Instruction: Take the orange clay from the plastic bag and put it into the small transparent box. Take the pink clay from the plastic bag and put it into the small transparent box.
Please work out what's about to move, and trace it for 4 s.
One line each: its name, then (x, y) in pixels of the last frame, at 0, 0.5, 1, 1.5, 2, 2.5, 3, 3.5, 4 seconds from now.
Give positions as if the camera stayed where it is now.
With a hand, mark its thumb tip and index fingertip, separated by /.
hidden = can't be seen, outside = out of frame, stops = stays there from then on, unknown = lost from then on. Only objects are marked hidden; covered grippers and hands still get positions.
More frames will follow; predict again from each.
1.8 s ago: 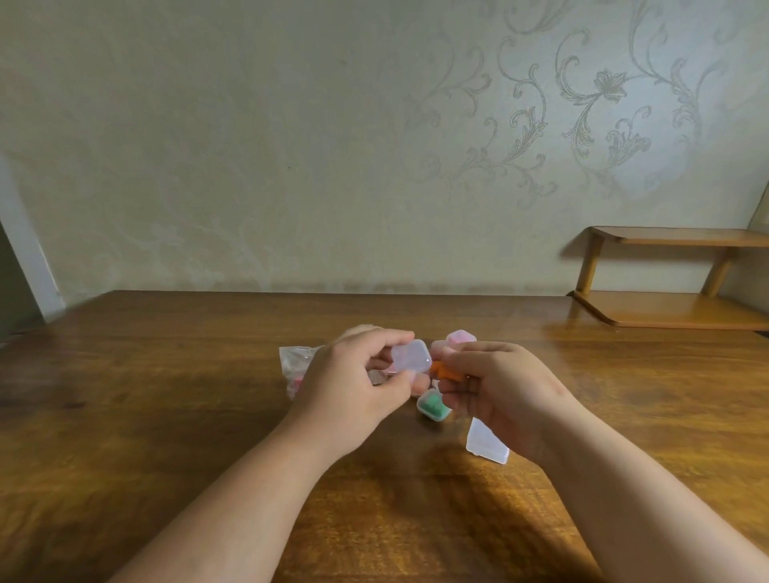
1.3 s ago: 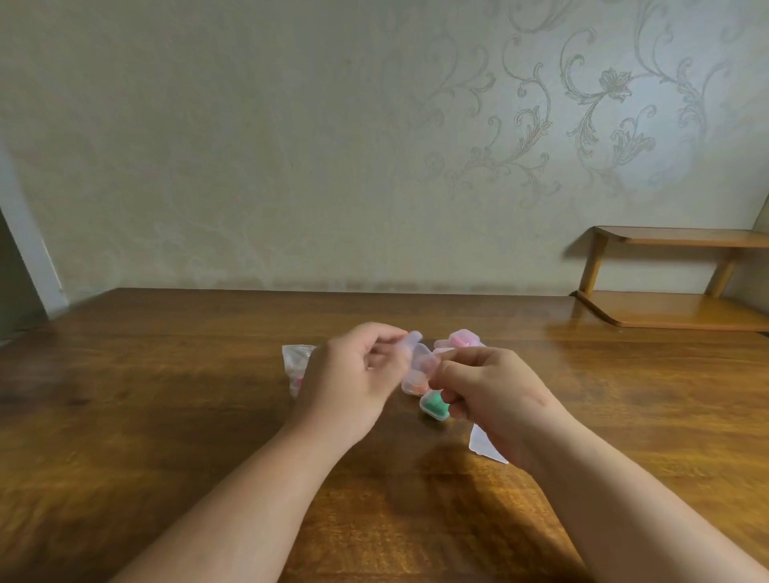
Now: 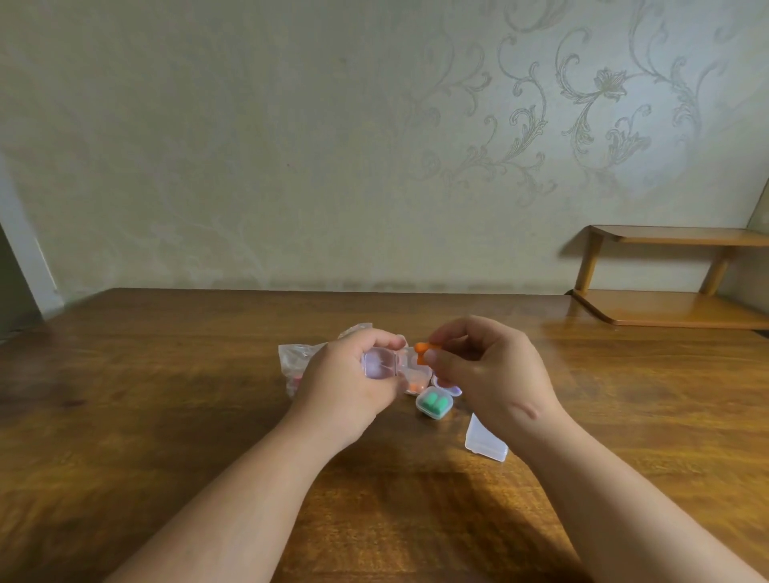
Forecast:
small transparent box: (394, 363) (396, 365) (393, 365) (392, 363) (395, 362) (415, 348) (441, 348) (482, 343) hidden
orange clay: (424, 352) (416, 360) (411, 367) (412, 363) (411, 366) (414, 353) (439, 354) (479, 350) hidden
clear plastic bag: (303, 359) (303, 359) (303, 359) (303, 359) (303, 359) (303, 359) (303, 359) (359, 349) (404, 346)
left hand: (409, 372)/(403, 335) (410, 373)/(407, 334) (413, 377)/(404, 340) (411, 374)/(403, 338) (413, 373)/(406, 330) (413, 359)/(423, 325) (382, 347)/(380, 298) (380, 373)/(382, 340) (387, 349)/(403, 335)
right hand: (424, 351)/(429, 342) (417, 361)/(417, 349) (413, 356)/(410, 352) (411, 358)/(421, 350) (419, 364)/(421, 361) (428, 353)/(421, 351) (440, 339)/(448, 332) (475, 330)/(486, 323) (439, 327)/(422, 333)

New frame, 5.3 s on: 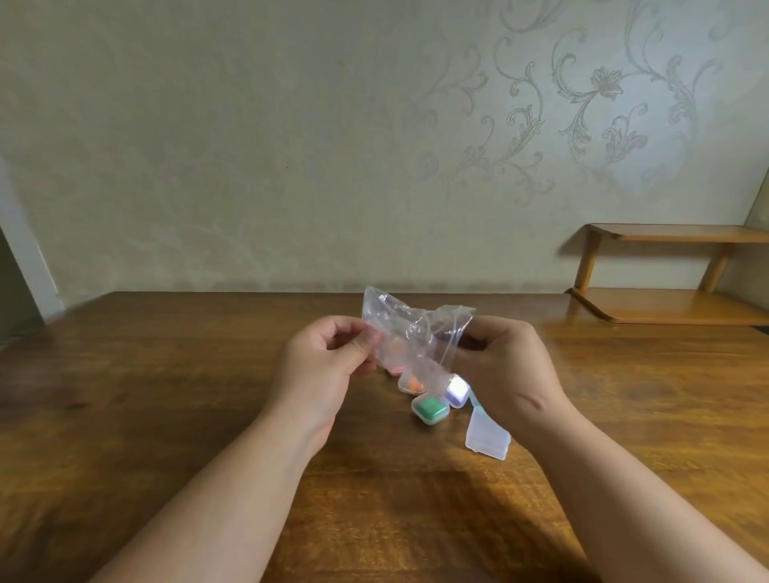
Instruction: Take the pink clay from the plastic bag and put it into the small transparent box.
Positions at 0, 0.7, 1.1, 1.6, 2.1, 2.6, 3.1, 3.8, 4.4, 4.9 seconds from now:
clear plastic bag: (415, 337) (428, 345) (426, 354) (423, 350) (362, 331) (354, 364) (315, 350) stops
larger transparent square box: (487, 435) (487, 435) (487, 435) (487, 435) (487, 435) (487, 435) (475, 445) (442, 375) (424, 371) (424, 367)
pink clay: (375, 340) (398, 346) (403, 358) (413, 353) (446, 375) (481, 397) hidden hidden hidden hidden
left hand: (376, 332)/(378, 326) (395, 349)/(395, 340) (389, 358)/(400, 350) (380, 351)/(385, 342) (292, 340)/(301, 323) (272, 361)/(288, 336) (462, 423)/(443, 415) (423, 385)/(406, 360) (416, 378)/(401, 352) (407, 369)/(401, 350)
right hand: (428, 341)/(425, 341) (437, 366)/(420, 370) (411, 358)/(412, 357) (409, 346)/(417, 352) (462, 330)/(453, 329) (460, 383)/(476, 399) (457, 384)/(471, 412) (459, 333)/(458, 356) (465, 349)/(446, 345) (426, 337)/(423, 375)

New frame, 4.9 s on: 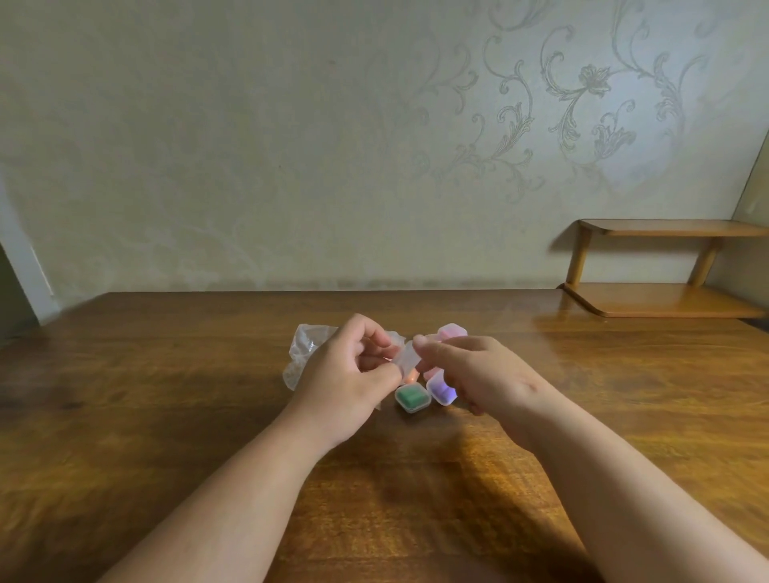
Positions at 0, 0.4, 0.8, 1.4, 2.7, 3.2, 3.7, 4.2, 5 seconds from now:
larger transparent square box: (406, 358) (403, 357) (397, 358) (403, 359) (398, 352) (397, 353) (390, 355) (393, 354) (397, 356)
pink clay: hidden hidden hidden hidden hidden (426, 337) (410, 353) (413, 353) (404, 371)
left hand: (398, 364)/(392, 345) (409, 367)/(400, 352) (411, 369)/(405, 346) (415, 368)/(408, 348) (410, 367)/(399, 323) (400, 367)/(394, 318) stops
right hand: (416, 332)/(414, 369) (412, 343)/(410, 365) (417, 367)/(422, 378) (420, 369)/(424, 382) (462, 348)/(444, 335) (436, 338)/(420, 329) (412, 353)/(398, 349) (414, 346)/(414, 342) (419, 345)/(418, 337)

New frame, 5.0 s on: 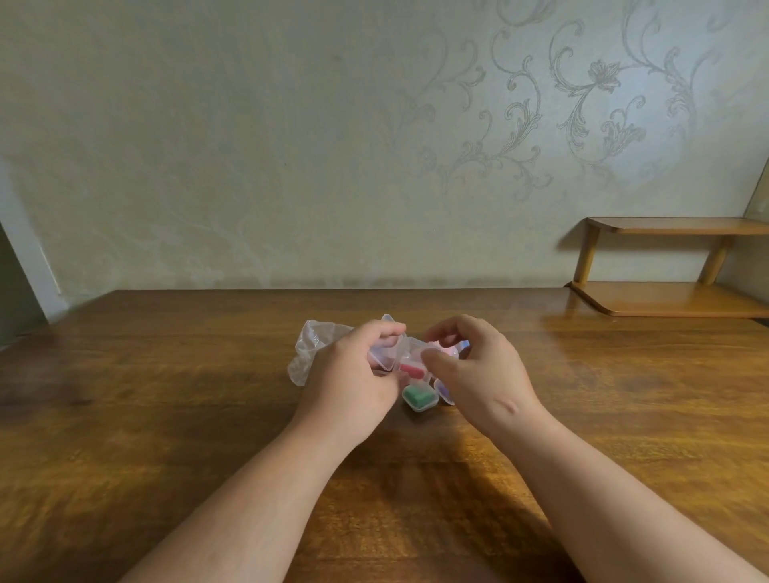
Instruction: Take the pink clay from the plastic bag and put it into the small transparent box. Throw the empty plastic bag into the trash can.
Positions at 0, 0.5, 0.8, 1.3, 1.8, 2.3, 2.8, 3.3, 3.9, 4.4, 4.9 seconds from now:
clear plastic bag: (312, 345) (312, 345) (312, 345) (312, 345) (316, 342) (366, 332) (389, 324) (418, 338) (420, 353) (410, 318) (409, 342)
larger transparent square box: (406, 355) (415, 347) (418, 345) (468, 316) (470, 323) (422, 366) stops
pink clay: (412, 370) (418, 359) (416, 355) (461, 329) (459, 326) (428, 373) stops
left hand: (408, 366)/(404, 314) (408, 360)/(393, 282) (395, 346)/(414, 320) (389, 343)/(397, 320) (403, 368)/(407, 358) (346, 340)/(366, 315) (350, 315)/(358, 290) (385, 312)/(398, 294) (406, 349)/(416, 343) (385, 331)/(407, 308) (397, 339)/(406, 306)
right hand: (427, 344)/(426, 336) (434, 341)/(434, 331) (442, 325)/(431, 327) (474, 305)/(481, 306) (479, 320)/(486, 312) (458, 324)/(456, 318) (370, 388)/(428, 263) (455, 337)/(425, 332) (421, 338)/(422, 332) (405, 344)/(412, 324) (405, 354)/(414, 354)

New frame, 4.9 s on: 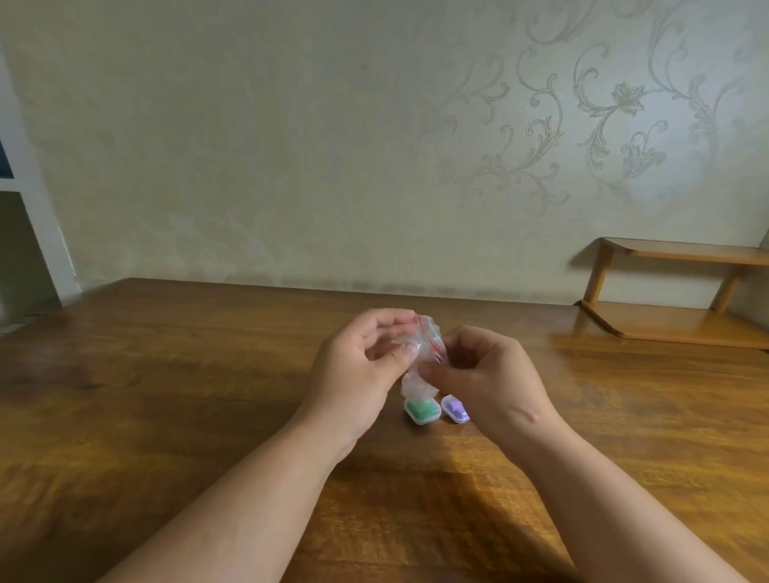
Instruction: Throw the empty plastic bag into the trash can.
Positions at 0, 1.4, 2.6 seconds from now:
clear plastic bag: (422, 350) (93, 447) outside
left hand: (409, 345)/(420, 313) (71, 465)/(79, 430) outside
right hand: (416, 362)/(425, 362) (189, 404)/(162, 398) outside

